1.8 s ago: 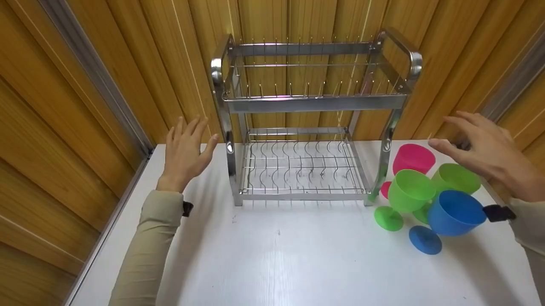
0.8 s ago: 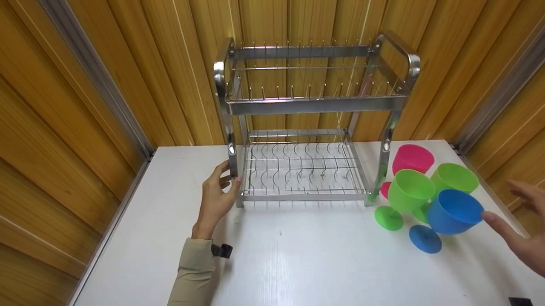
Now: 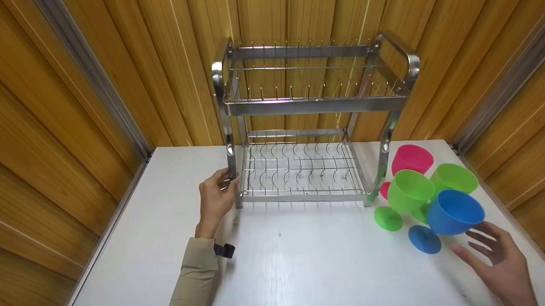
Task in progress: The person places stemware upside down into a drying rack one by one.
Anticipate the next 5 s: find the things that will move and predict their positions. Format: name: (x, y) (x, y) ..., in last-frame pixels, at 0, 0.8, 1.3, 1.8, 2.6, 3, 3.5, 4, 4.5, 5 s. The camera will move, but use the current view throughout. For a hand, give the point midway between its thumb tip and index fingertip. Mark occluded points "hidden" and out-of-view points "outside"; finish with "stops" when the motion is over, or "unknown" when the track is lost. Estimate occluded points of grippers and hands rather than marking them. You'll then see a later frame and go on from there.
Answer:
blue plastic goblet: (447, 219) (445, 219) (444, 220) (447, 223) (410, 213) (378, 204) (354, 198) (332, 198) (320, 201) (323, 202)
left hand: (241, 177) (241, 178) (241, 178) (241, 179) (235, 172) (251, 173) (279, 186) (302, 201) (303, 204) (304, 206)
right hand: (469, 232) (438, 232) (442, 232) (446, 233) (421, 222) (396, 213) (378, 207) (356, 201) (345, 204) (346, 205)

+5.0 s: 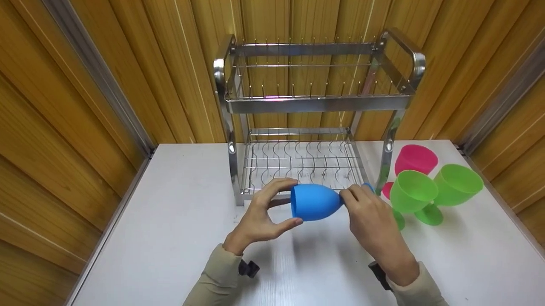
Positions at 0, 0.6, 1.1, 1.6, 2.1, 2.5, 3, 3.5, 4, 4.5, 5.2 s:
blue plastic goblet: (324, 201) (310, 180) (317, 184) (324, 192) (324, 192) (326, 187) (311, 172) (271, 152) (262, 146) stops
left hand: (305, 205) (287, 187) (291, 190) (298, 195) (299, 196) (266, 177) (235, 168) (239, 172) stops
right hand: (348, 204) (338, 203) (347, 185) (361, 185) (361, 183) (356, 172) (331, 155) (277, 139) (267, 134) (260, 135) (261, 136)

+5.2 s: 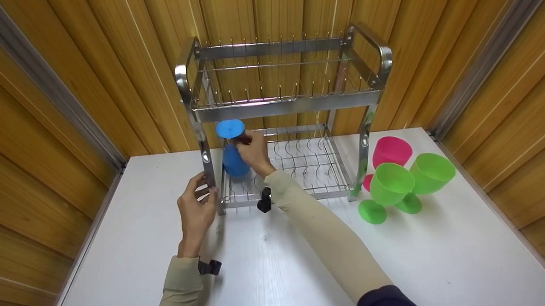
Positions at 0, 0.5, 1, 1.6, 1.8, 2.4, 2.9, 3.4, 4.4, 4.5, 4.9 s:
right hand: (237, 141) (238, 142) (248, 146) (269, 179) (279, 189) (349, 225) (380, 225) (398, 216) (385, 203) (385, 203) (381, 204)

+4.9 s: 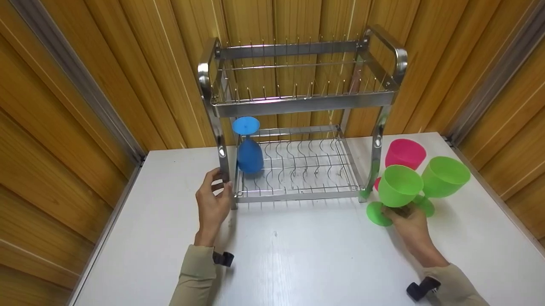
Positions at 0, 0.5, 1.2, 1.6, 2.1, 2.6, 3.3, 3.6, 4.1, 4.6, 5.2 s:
green plastic goblet: (396, 192) (399, 193) (410, 182) (402, 182) (371, 188) (346, 198) (324, 201) (320, 203) (319, 202) (309, 189) (313, 188)
left hand: (232, 178) (232, 177) (230, 176) (237, 175) (274, 190) (297, 204) (305, 209) (305, 209) (302, 208) (289, 198) (291, 196)
right hand: (392, 206) (396, 204) (413, 197) (418, 195) (395, 194) (371, 196) (349, 200) (345, 202) (342, 202) (334, 202) (337, 197)

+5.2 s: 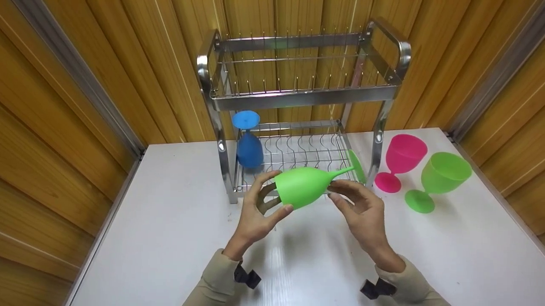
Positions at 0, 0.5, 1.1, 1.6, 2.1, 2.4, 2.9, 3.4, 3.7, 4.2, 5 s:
green plastic goblet: (313, 183) (325, 192) (327, 195) (328, 198) (326, 197) (318, 188) (298, 168) (286, 154) (283, 146) (279, 142) (276, 141)
left hand: (291, 191) (302, 200) (304, 202) (296, 197) (278, 187) (256, 176) (233, 169) (231, 171) (232, 174) stops
right hand: (337, 193) (359, 184) (365, 185) (365, 184) (361, 182) (347, 171) (312, 153) (295, 137) (289, 130) (284, 129) (281, 128)

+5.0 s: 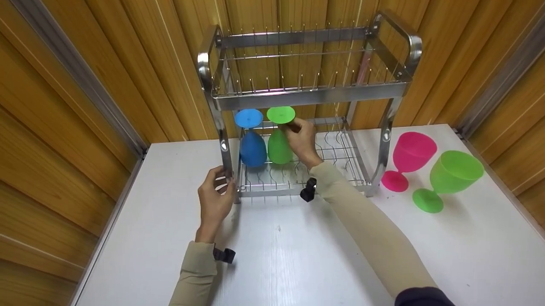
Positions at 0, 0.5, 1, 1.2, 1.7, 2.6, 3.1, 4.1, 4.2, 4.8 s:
right hand: (285, 126) (283, 127) (284, 126) (286, 128) (298, 150) (360, 195) (410, 203) (451, 196) (449, 195) (436, 192)

